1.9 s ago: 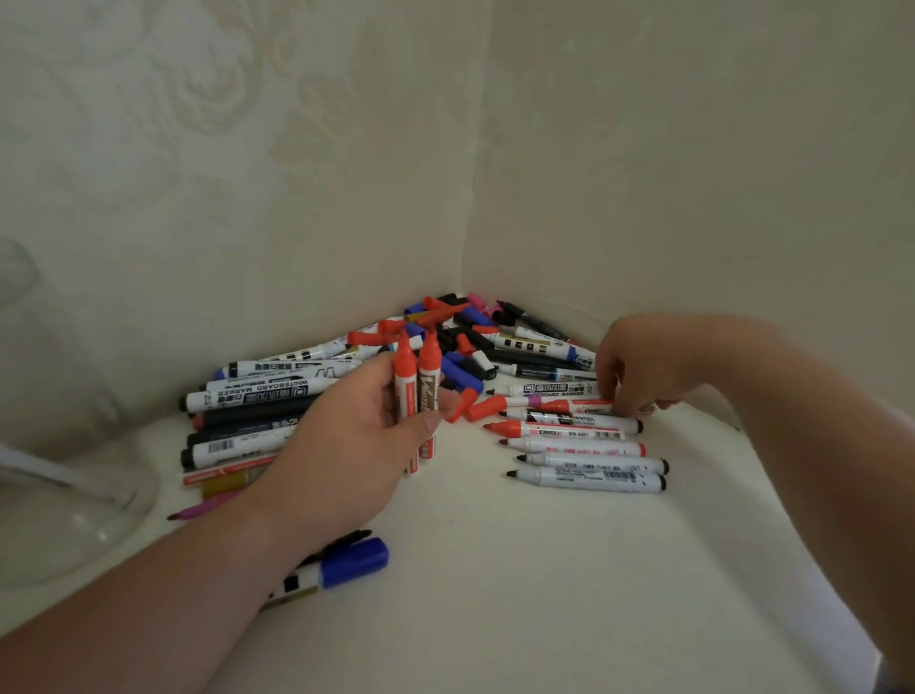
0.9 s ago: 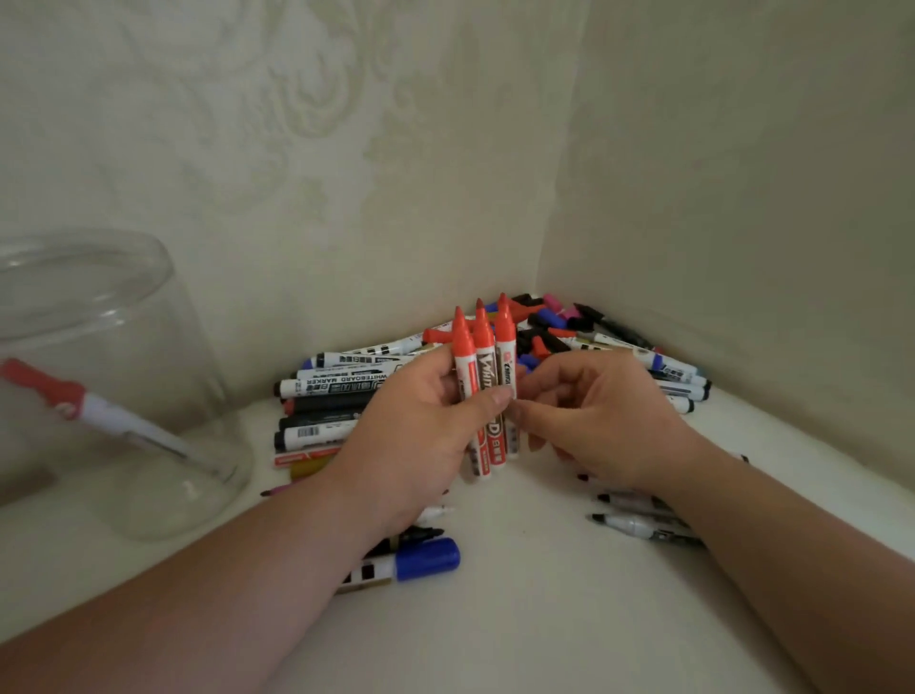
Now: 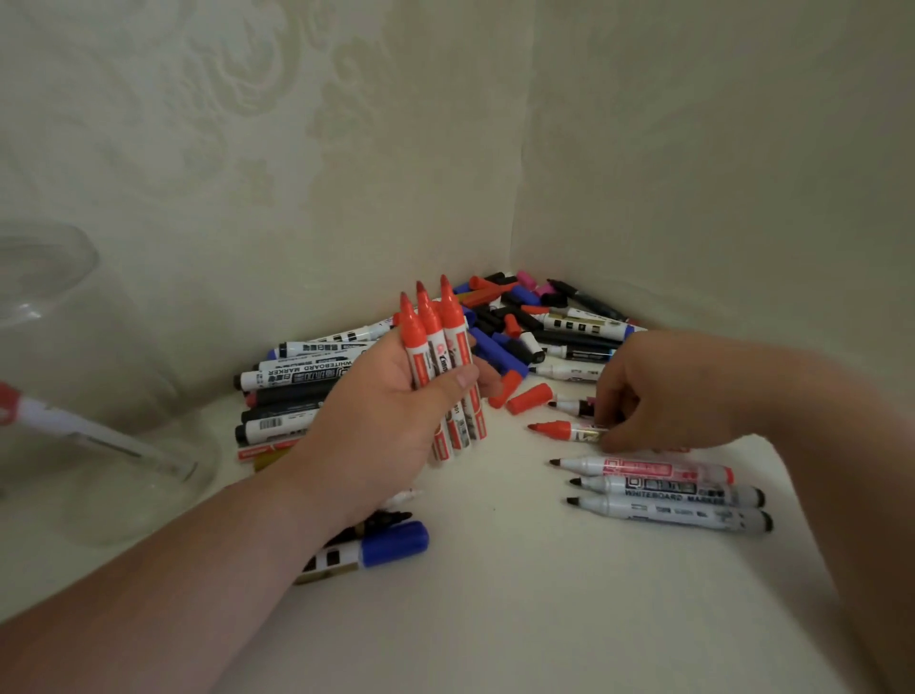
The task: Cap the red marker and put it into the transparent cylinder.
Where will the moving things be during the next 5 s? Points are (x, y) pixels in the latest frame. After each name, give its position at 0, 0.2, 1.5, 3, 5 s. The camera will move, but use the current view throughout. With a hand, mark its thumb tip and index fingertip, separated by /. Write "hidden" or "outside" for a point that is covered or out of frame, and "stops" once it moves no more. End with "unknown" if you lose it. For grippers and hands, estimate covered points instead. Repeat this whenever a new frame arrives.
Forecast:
bunch of red markers: (442, 369) (439, 369) (426, 367) (402, 344) hidden
red and white marker: (600, 435) (574, 358) (459, 362) (432, 332) hidden
white marker with black tip: (669, 512) (669, 512) (688, 493) (662, 427) hidden
white marker with black tip: (666, 491) (666, 491) (642, 461) (640, 407) hidden
white marker with red label: (643, 469) (643, 469) (621, 440) (621, 391) hidden
left hand: (469, 360)/(485, 349) (458, 368)/(469, 346) (457, 363)/(467, 336) (430, 328)/(449, 313) unknown
right hand: (591, 440)/(603, 436) (552, 366)/(566, 363) (650, 540)/(649, 460) (629, 445)/(671, 399) unknown

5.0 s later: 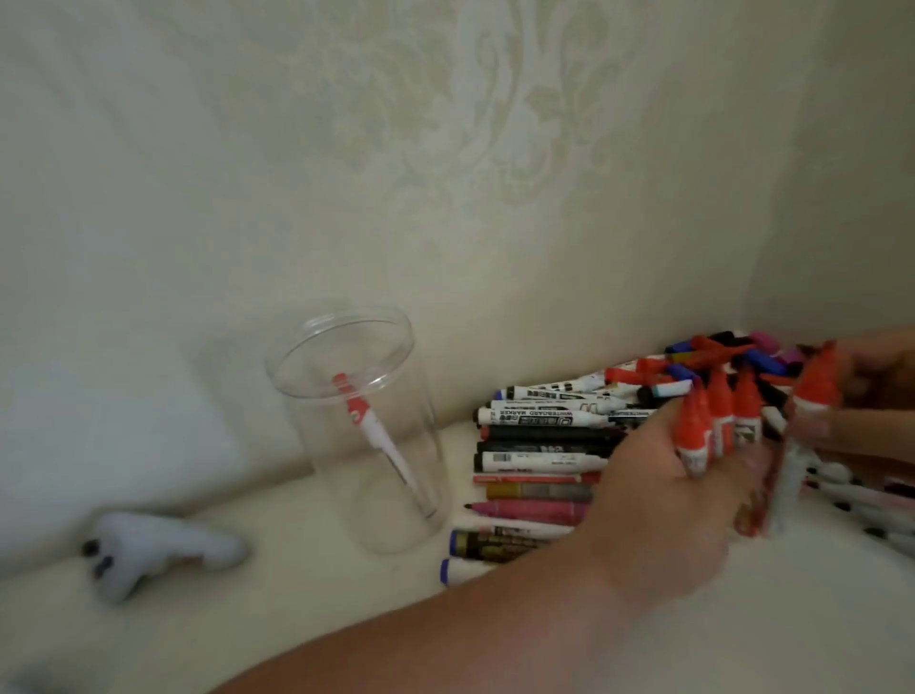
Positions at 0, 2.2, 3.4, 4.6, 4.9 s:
bunch of red markers: hidden hidden (519, 417) (497, 378) (491, 369)
red and white marker: hidden hidden (623, 453) (528, 404) (526, 395)

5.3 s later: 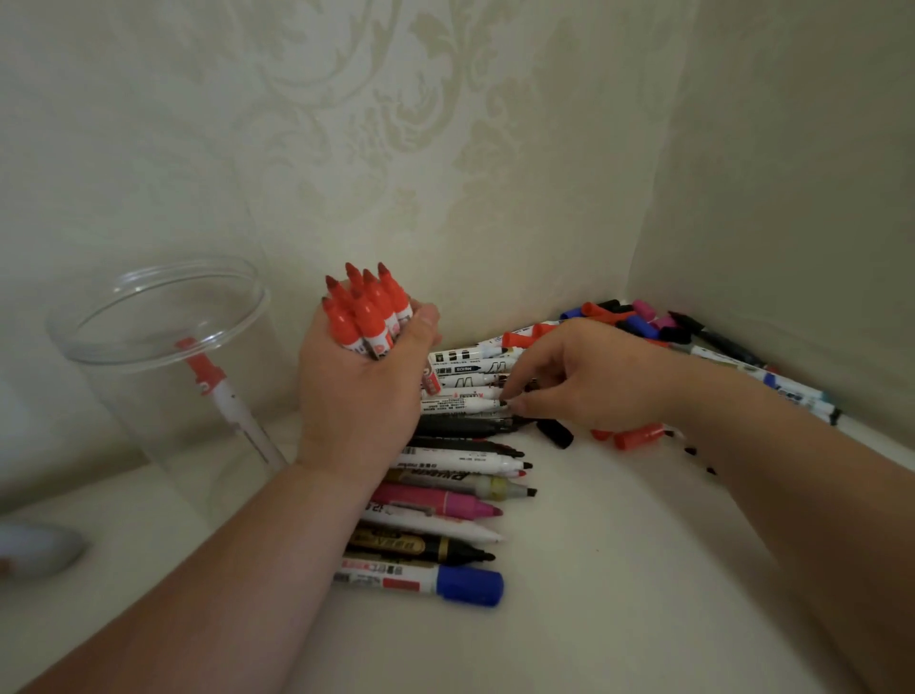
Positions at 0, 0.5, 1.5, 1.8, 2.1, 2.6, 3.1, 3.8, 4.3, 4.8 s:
bunch of red markers: (377, 326) (382, 331) (416, 350) (437, 362) (397, 347) (418, 360) (420, 364) (436, 370) (443, 368) (433, 366)
red and white marker: hidden hidden (525, 367) (485, 366) (438, 346) hidden hidden hidden hidden hidden
white marker with red tip: (450, 464) (450, 464) (450, 464) (450, 464) (450, 464) (487, 440) (495, 456) (547, 460) (545, 365) (491, 369)
left hand: (423, 302)/(406, 304) (447, 307)/(419, 314) (464, 330)/(461, 325) (498, 355)/(484, 326) (447, 329)/(428, 319) (463, 369)/(451, 342) (464, 366)/(453, 358) (483, 376)/(466, 367) (495, 379)/(481, 368) (502, 369)/(474, 338)
right hand: (506, 398)/(502, 401) (502, 433)/(503, 434) (517, 332)/(519, 326) (487, 329)/(488, 325) (512, 420)/(511, 424) (516, 435)/(524, 438) (505, 454)/(501, 453) (545, 465)/(556, 446) (539, 361)/(544, 356) (495, 365)/(475, 351)

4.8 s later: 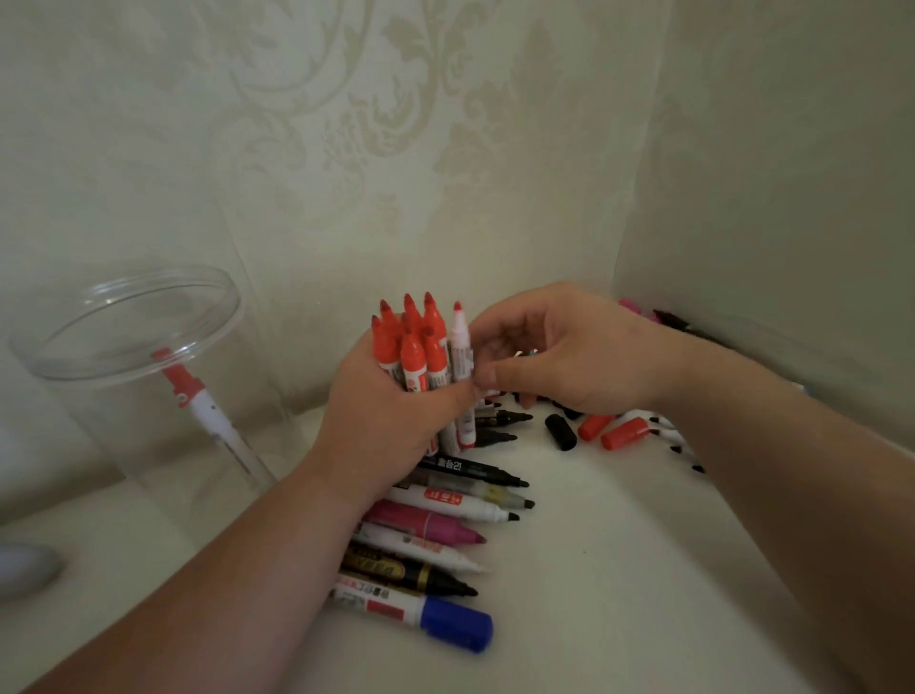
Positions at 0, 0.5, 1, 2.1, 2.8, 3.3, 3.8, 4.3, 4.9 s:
bunch of red markers: (416, 371) (354, 353) (377, 356) (411, 378) (353, 355) (331, 299) (305, 285) (363, 257) (353, 243)
white marker with red tip: (463, 375) (391, 348) (409, 351) (440, 369) hidden hidden hidden hidden hidden
slim red and white marker: hidden (454, 399) (450, 405) (460, 375) (382, 343) (364, 279) (354, 263) (400, 255) (389, 236)
white marker with blue cap: (397, 608) (397, 608) (397, 608) (397, 608) (397, 608) (397, 608) (397, 608) (358, 590) (397, 551)
black and gold marker: (396, 572) (396, 572) (396, 572) (396, 572) (396, 572) (396, 572) (396, 572) (357, 554) (388, 521)
all-white marker: (410, 548) (410, 548) (410, 548) (410, 548) (410, 548) (410, 548) (410, 548) (361, 530) (393, 499)
pink marker: (415, 522) (415, 522) (415, 522) (415, 522) (415, 522) (415, 522) (415, 522) (376, 511) (401, 483)
gray and gold marker: (457, 488) (457, 488) (457, 488) (457, 488) (457, 488) (457, 488) (457, 488) (413, 470) (452, 432)
white marker with red logo: (443, 502) (443, 502) (443, 502) (443, 502) (443, 502) (443, 502) (443, 502) (389, 486) (417, 458)
left hand: (485, 372)/(456, 342) (405, 343)/(380, 337) (425, 350)/(399, 336) (466, 382)/(471, 352) (403, 349)/(387, 330) (402, 283)/(372, 278) (406, 271)/(363, 252) (420, 279)/(395, 229) (415, 268)/(387, 214)
right hand: (478, 369)/(457, 355) (504, 395)/(465, 387) (470, 395)/(479, 408) (464, 339)/(460, 336) (520, 333)/(510, 332) (459, 384)/(453, 370) (431, 431)/(413, 391) (396, 623)/(371, 581) (421, 583)/(405, 530)

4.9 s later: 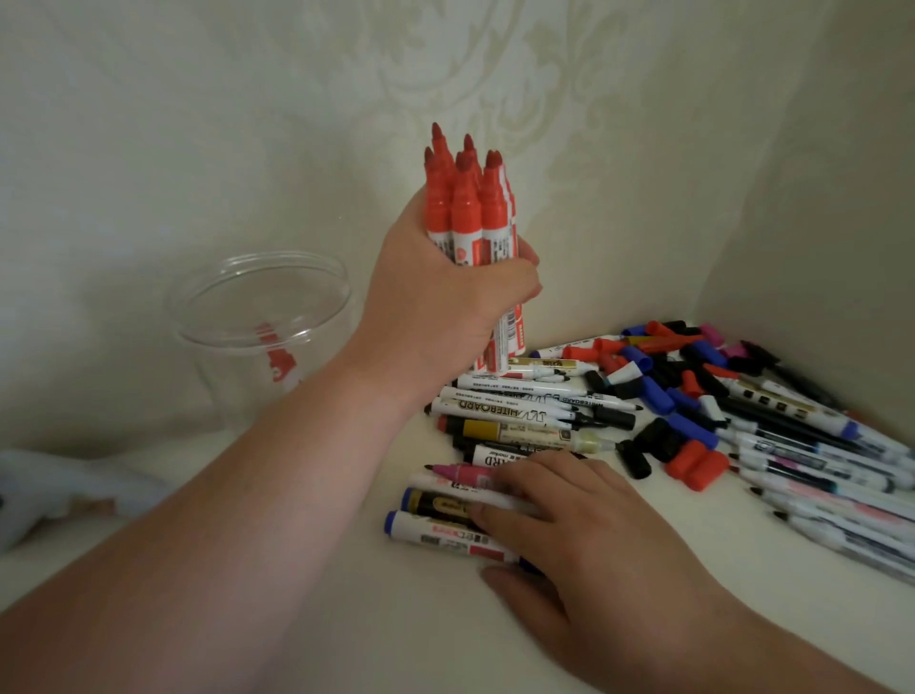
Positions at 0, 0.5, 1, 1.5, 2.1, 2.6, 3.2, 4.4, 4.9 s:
bunch of red markers: (473, 246) (479, 267) (489, 315) (500, 326) (479, 325) (534, 265) (705, 442) (622, 404) (636, 350)
white marker with red tip: hidden hidden hidden hidden hidden hidden (746, 463) (647, 411) (671, 349)
black marker with red end: (536, 444) (536, 444) (536, 444) (527, 441) (669, 354) (811, 341) (853, 485) (706, 415) (706, 350)
white marker with blue cap: (465, 541) (478, 549) (493, 556) stops
black and gold marker: (457, 511) (477, 518) (489, 529) (489, 529) (489, 529) (489, 529) (489, 529) (489, 529) hidden
all-white marker: (465, 491) (486, 500) (506, 509) (506, 509) (506, 509) (506, 509) hidden hidden hidden
pink marker: (472, 477) (482, 481) (511, 489) (511, 489) (511, 489) (511, 489) hidden hidden hidden
gray and gold marker: (529, 436) (501, 440) (520, 467) (520, 467) (520, 467) (520, 467) hidden hidden hidden
left hand: (529, 277)/(511, 221) (536, 279)/(516, 244) (539, 320)/(520, 296) (538, 326)/(526, 298) (530, 326)/(509, 297) (589, 283)/(561, 251) (767, 488)/(771, 411) (705, 436)/(707, 399) (703, 381)/(683, 341)
right hand: (491, 578)/(475, 523) (477, 567)/(491, 465) (562, 461)/(562, 457) (564, 429)/(558, 443) (748, 356)/(769, 371) outside (797, 422)/(838, 433) (720, 465)/(710, 450) (706, 469)/(687, 465)

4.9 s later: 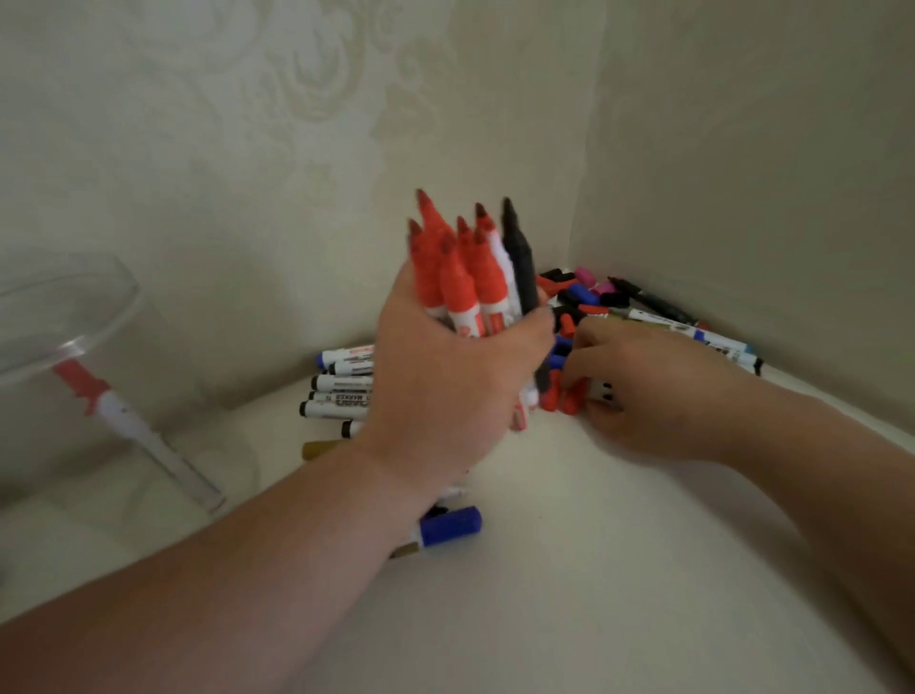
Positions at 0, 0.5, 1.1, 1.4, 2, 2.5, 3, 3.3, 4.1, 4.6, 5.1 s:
bunch of red markers: (476, 301) (549, 390) (586, 417) (595, 403) (603, 417) (591, 418) (577, 399) (555, 390) (526, 369) hidden hidden
white marker with red tip: (508, 293) (575, 387) (609, 395) (626, 399) (627, 415) hidden hidden hidden (559, 383) hidden hidden
slim red and white marker: hidden hidden hidden hidden (643, 386) (621, 378) (604, 366) (594, 378) (659, 325) (721, 356) (718, 356)
black marker with red end: (525, 286) (593, 387) (640, 416) (651, 393) (656, 417) (633, 406) (627, 402) (611, 391) (574, 364) hidden hidden
red marker cap: (573, 395) (614, 325) (602, 291) (629, 279) (667, 327) (635, 336) (614, 336) (608, 320) (695, 242) (748, 279) (739, 288)
left hand: (542, 318)/(516, 283) (605, 418)/(595, 374) (621, 466)/(623, 428) (636, 439)/(643, 393) (642, 461)/(638, 412) (665, 465)/(641, 399) (628, 433)/(629, 361) (628, 414)/(614, 337) (586, 377)/(568, 358) unknown
right hand: (579, 403)/(563, 403) (609, 344)/(622, 324) (607, 295)/(615, 253) (637, 279)/(645, 241) (688, 327)/(677, 288) (658, 332)/(644, 299) (623, 357)/(617, 303) (583, 342)/(613, 297) (670, 263)/(696, 222) (743, 228)/(739, 299) (729, 241)/(698, 264)

